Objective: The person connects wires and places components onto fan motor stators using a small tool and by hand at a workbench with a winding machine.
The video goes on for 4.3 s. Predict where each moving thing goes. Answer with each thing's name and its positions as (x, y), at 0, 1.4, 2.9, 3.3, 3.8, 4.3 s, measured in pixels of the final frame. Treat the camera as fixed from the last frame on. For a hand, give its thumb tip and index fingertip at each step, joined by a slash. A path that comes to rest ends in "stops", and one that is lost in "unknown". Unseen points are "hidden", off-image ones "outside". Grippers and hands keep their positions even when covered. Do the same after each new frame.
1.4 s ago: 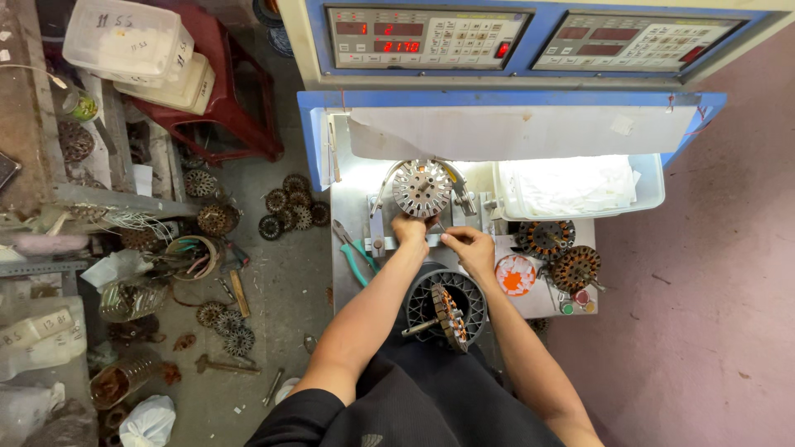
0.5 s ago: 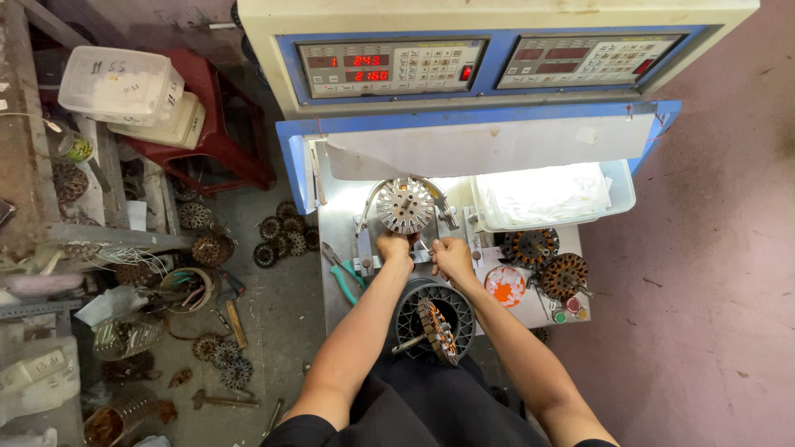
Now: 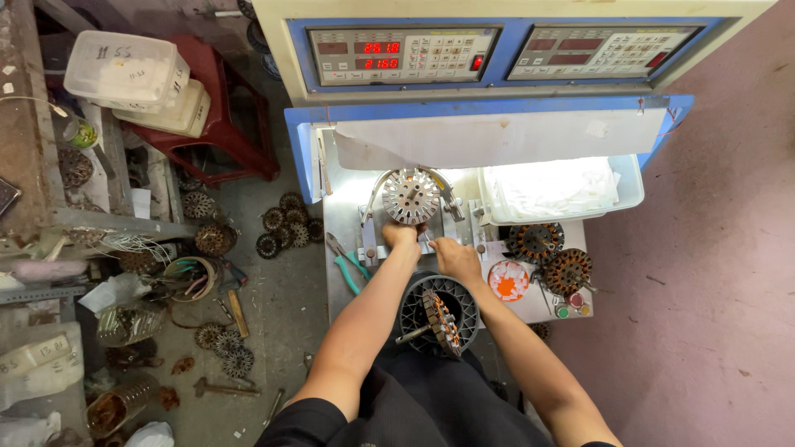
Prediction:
small green screwdriver: hidden (475, 271) (470, 332) (453, 325) (468, 301) hidden
left hand: (411, 214)/(412, 212) (434, 300)/(410, 260) (422, 318)/(442, 296) (424, 315)/(439, 297) (422, 308)/(438, 295) (423, 305)/(439, 292)
right hand: (432, 244)/(438, 245) (478, 284)/(476, 290) (454, 328)/(488, 322) (444, 319)/(458, 326) (454, 303)/(473, 290) (450, 305)/(461, 301)

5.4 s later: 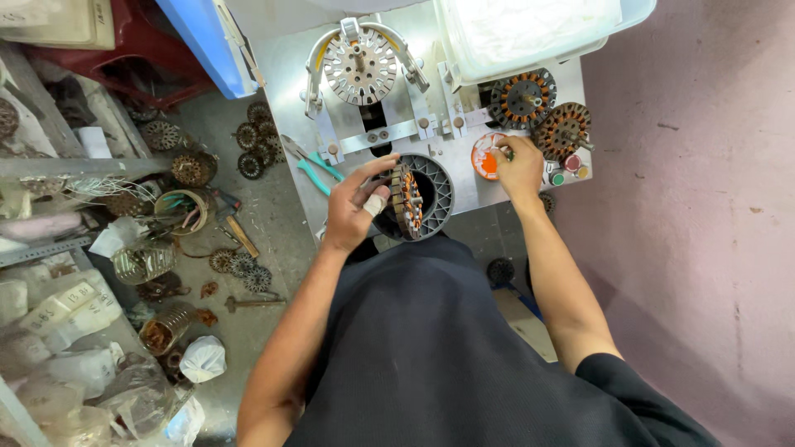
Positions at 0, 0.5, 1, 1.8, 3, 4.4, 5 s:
copper-wound stator with shaft: (406, 201) (370, 192) (370, 192) (370, 192) (370, 192) (371, 202) (383, 207)
small green screwdriver: (507, 153) (456, 219) (413, 216) (442, 207) (438, 211) (433, 200) (428, 190)
small white insulation piece: hidden (417, 209) (418, 202) (419, 193) (411, 198) (399, 203) hidden
left hand: (387, 192)/(392, 166) (408, 216)/(405, 207) (373, 219)/(378, 207) (377, 121)/(319, 59) (358, 150)/(345, 110) (377, 209)/(388, 181) (382, 211)/(392, 181)
right hand: (494, 150)/(499, 144) (426, 213)/(426, 196) (400, 212)/(396, 203) (421, 205)/(429, 191) (413, 203)/(418, 192) (405, 209)/(404, 197) (408, 211)/(410, 199)

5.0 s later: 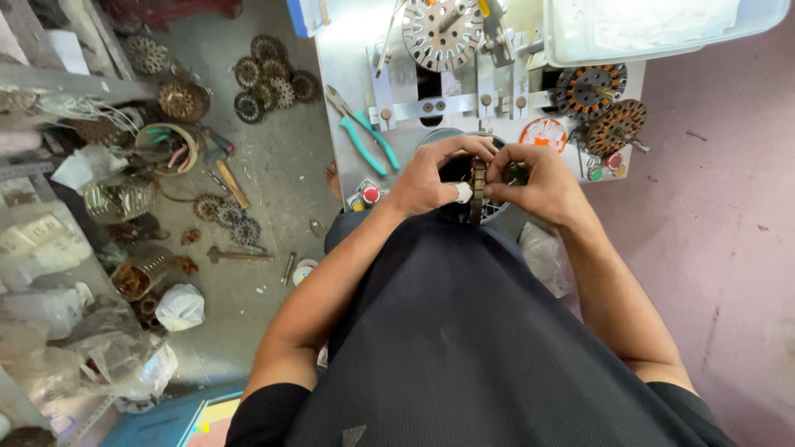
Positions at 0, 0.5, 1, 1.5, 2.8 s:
small green screwdriver: (515, 174) (585, 157) (563, 147) (501, 152) hidden
metal hex key: hidden (472, 126) (472, 126) (472, 126) (406, 92)
left hand: (466, 191)/(485, 160) (422, 135)/(429, 111) (426, 124)/(427, 111) (433, 110)/(431, 102) (394, 55)/(390, 49)
right hand: (488, 193)/(493, 181) (559, 148)/(566, 142) (553, 143)/(560, 138) (487, 153)/(491, 146) (427, 81)/(424, 96)

